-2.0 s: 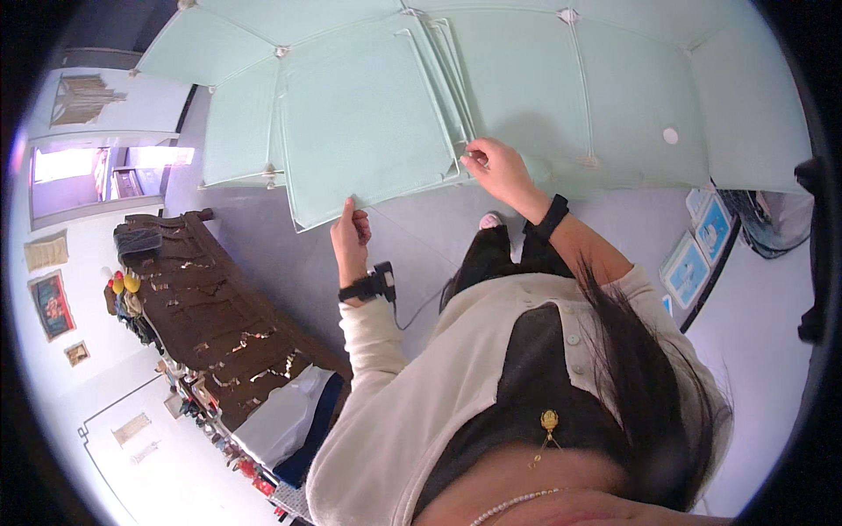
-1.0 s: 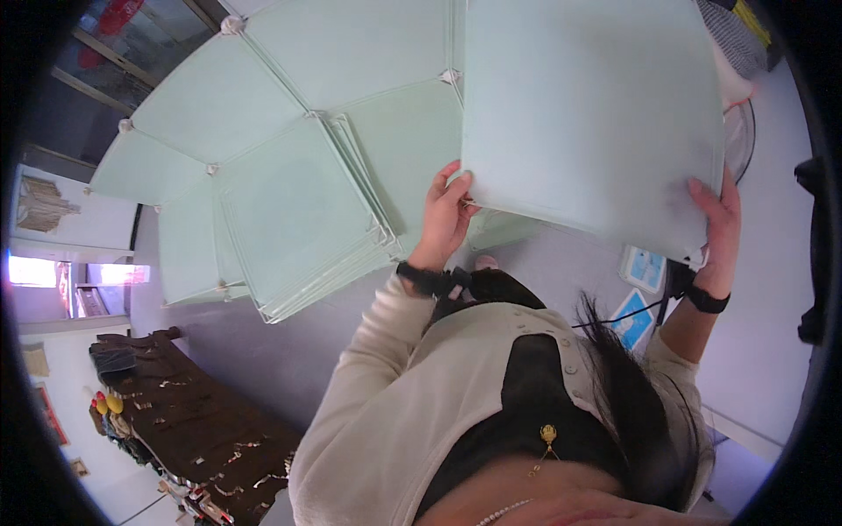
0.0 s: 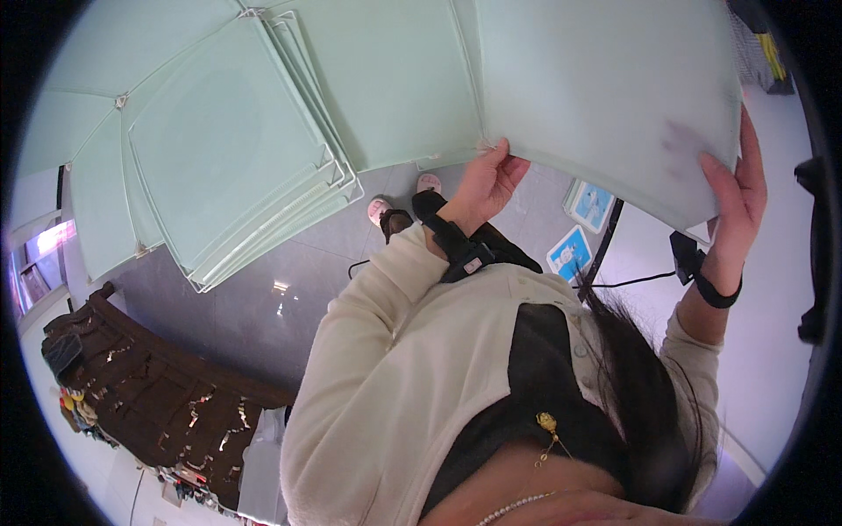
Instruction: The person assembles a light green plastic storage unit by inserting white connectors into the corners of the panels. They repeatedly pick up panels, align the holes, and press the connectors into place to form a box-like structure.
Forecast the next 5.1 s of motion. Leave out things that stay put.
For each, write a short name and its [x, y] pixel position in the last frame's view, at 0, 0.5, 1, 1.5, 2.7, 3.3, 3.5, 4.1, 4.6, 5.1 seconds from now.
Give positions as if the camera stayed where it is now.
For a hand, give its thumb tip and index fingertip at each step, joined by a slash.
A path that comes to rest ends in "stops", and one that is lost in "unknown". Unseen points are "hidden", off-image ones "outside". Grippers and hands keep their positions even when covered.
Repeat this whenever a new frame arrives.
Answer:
light green plastic panel: [605, 99] [584, 64] [566, 34] [556, 36] [519, 3] outside outside [520, 6] [513, 5] [513, 10]
right hand: [710, 159]/[729, 103] [695, 133]/[706, 70] [678, 77]/[667, 10] [660, 69]/[652, 6] outside outside outside outside outside outside

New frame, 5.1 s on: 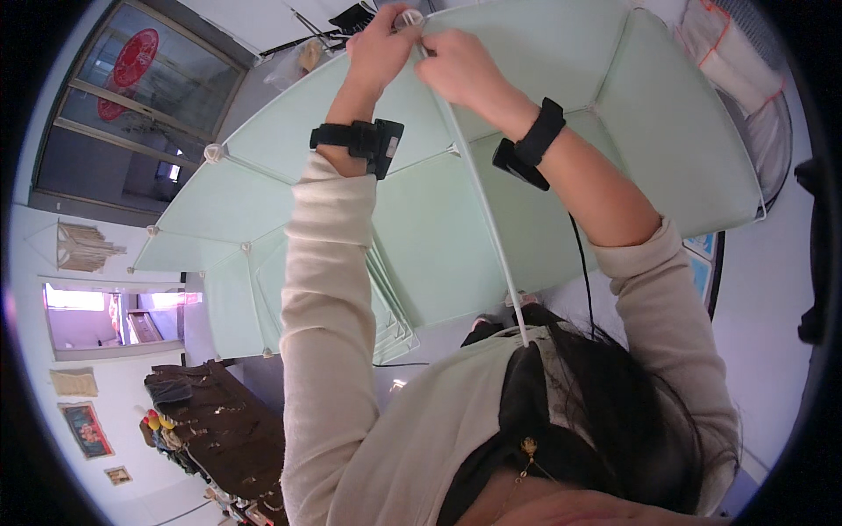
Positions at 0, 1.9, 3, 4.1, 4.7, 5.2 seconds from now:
light green plastic panel: [482, 191] [466, 282] [466, 233] [490, 214] stops
light green plastic panel: [270, 296] [270, 296] [270, 296] [270, 296] [304, 306] [255, 310]
stack of light green panels: [388, 309] [388, 309] [388, 309] [388, 309] [316, 310] [260, 321]
right hand: [425, 65]/[427, 63] [541, 298]/[543, 298] [518, 289]/[506, 273] [475, 342]/[475, 335] [380, 302]/[397, 281] [302, 310]/[314, 305]

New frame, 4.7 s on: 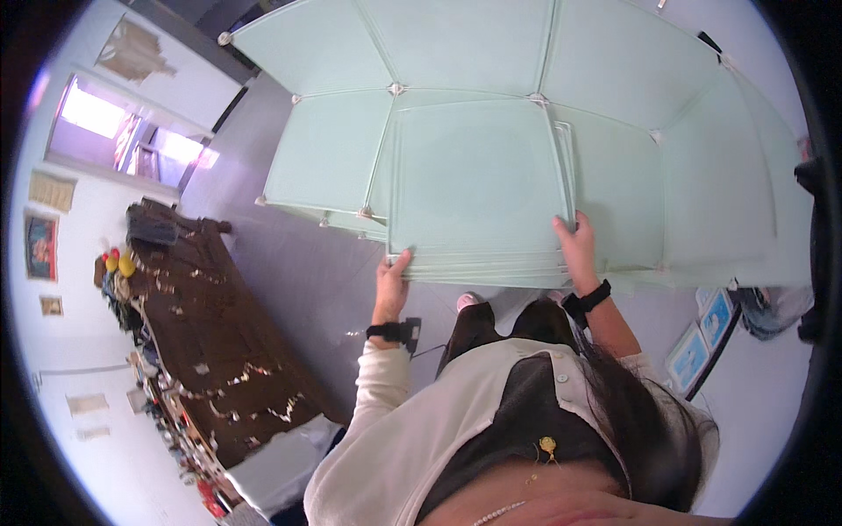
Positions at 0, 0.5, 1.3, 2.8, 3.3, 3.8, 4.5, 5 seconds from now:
light green plastic panel: [474, 178] [371, 161] [372, 154] [574, 173] [572, 155] [578, 140] [571, 143] [573, 134]
stack of light green panels: [479, 191] [377, 174] stops
left hand: [400, 251]/[402, 246] [297, 229]/[303, 227] [308, 231]/[304, 226] [541, 243]/[539, 175] [540, 241]/[540, 176] [541, 240]/[541, 177] [613, 30]/[618, 38] [613, 31]/[596, 53]
right hand: [549, 217]/[564, 208] [436, 187]/[449, 189] [422, 186]/[432, 187] [604, 119]/[605, 111] [601, 121]/[595, 107] [587, 114]/[586, 94] [587, 122]/[578, 97] [583, 132]/[579, 98]

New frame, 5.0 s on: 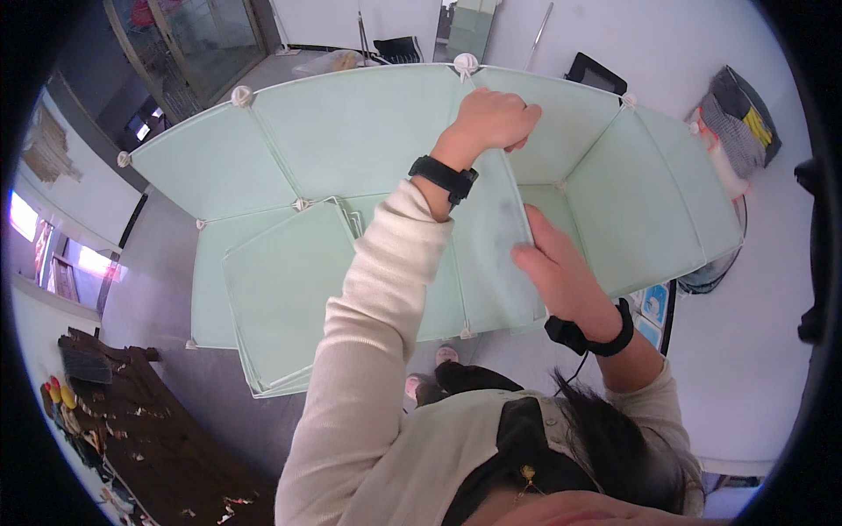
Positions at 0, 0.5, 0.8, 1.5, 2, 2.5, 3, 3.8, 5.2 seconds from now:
light green plastic panel: [497, 230] [503, 225] [505, 235] [497, 252] [477, 217] [481, 220] [482, 223] [480, 243] [377, 275]
left hand: [528, 119]/[512, 145] [536, 139]/[522, 145] [536, 141]/[523, 140] [531, 114]/[528, 122] [462, 60]/[455, 54] [458, 62]/[448, 71] [473, 90]/[457, 75] [475, 91]/[455, 80] [229, 336]/[223, 319]
right hand: [523, 247]/[510, 209] [532, 261]/[523, 221] [530, 261]/[525, 214] [515, 247]/[508, 210] [479, 138]/[478, 146] [468, 144]/[475, 153] [475, 159]/[481, 163] [474, 164]/[480, 163] [556, 310]/[553, 289]

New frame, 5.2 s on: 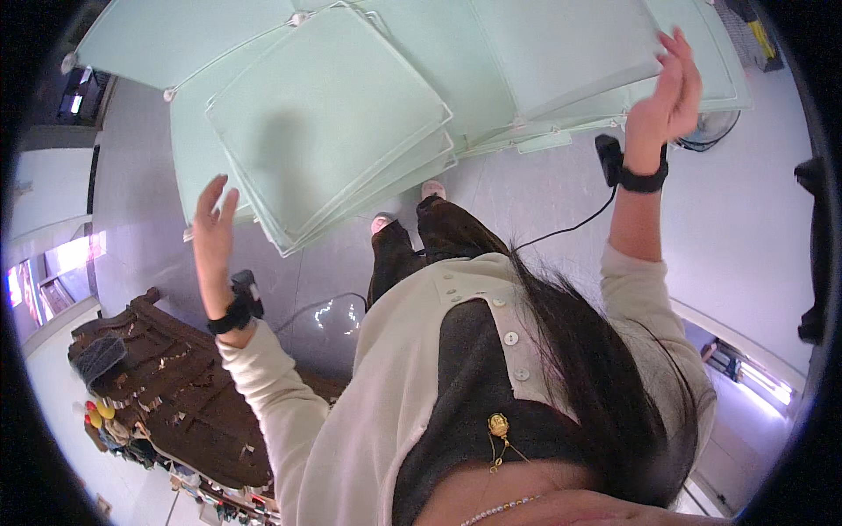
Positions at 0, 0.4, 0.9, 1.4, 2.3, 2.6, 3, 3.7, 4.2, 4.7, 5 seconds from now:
light green plastic panel: [322, 118] [329, 122] [251, 155] [256, 134] [346, 82] [353, 93] [324, 93] [314, 68] [298, 31] stops
stack of light green panels: [329, 131] [326, 132] [249, 163] [229, 150] stops
left hand: [234, 191]/[220, 177] [276, 219]/[265, 211] [200, 260]/[204, 253] [189, 228]/[184, 227] outside outside outside outside outside outside outside
right hand: [664, 71]/[657, 52] [425, 98]/[435, 87] [339, 152]/[344, 141] [351, 132]/[349, 121] [378, 62]/outside [369, 88]/[396, 9] [339, 91]/[359, 12] [341, 79]/[342, 5] [300, 27]/outside stops

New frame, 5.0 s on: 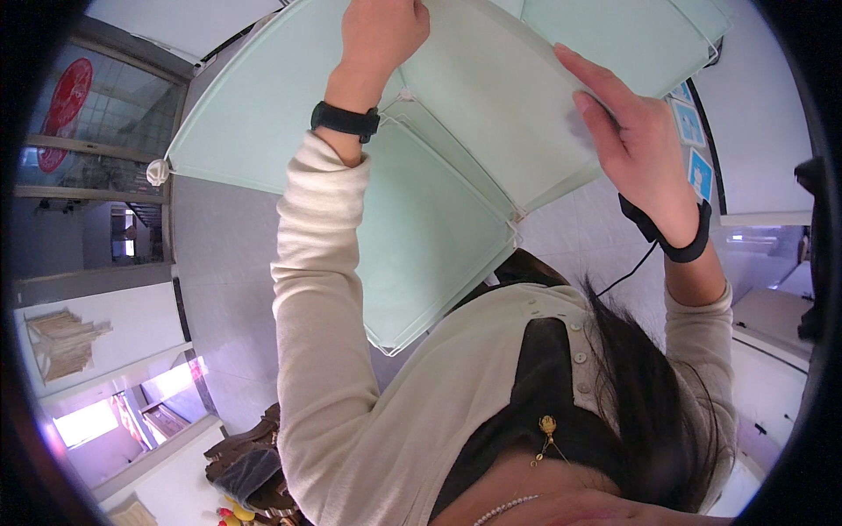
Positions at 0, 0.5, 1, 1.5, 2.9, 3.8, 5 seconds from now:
light green plastic panel: [497, 99] [508, 120] [491, 62] [461, 61] [445, 63] [456, 53] [478, 55]
left hand: [411, 2]/outside [402, 11]/outside outside outside outside outside outside
right hand: [585, 100]/[558, 53] [580, 103]/[559, 61] [570, 132]/[557, 121] [555, 167]/[558, 176] [557, 202]/[558, 199] [534, 192]/[554, 179] [536, 161]/[538, 158]

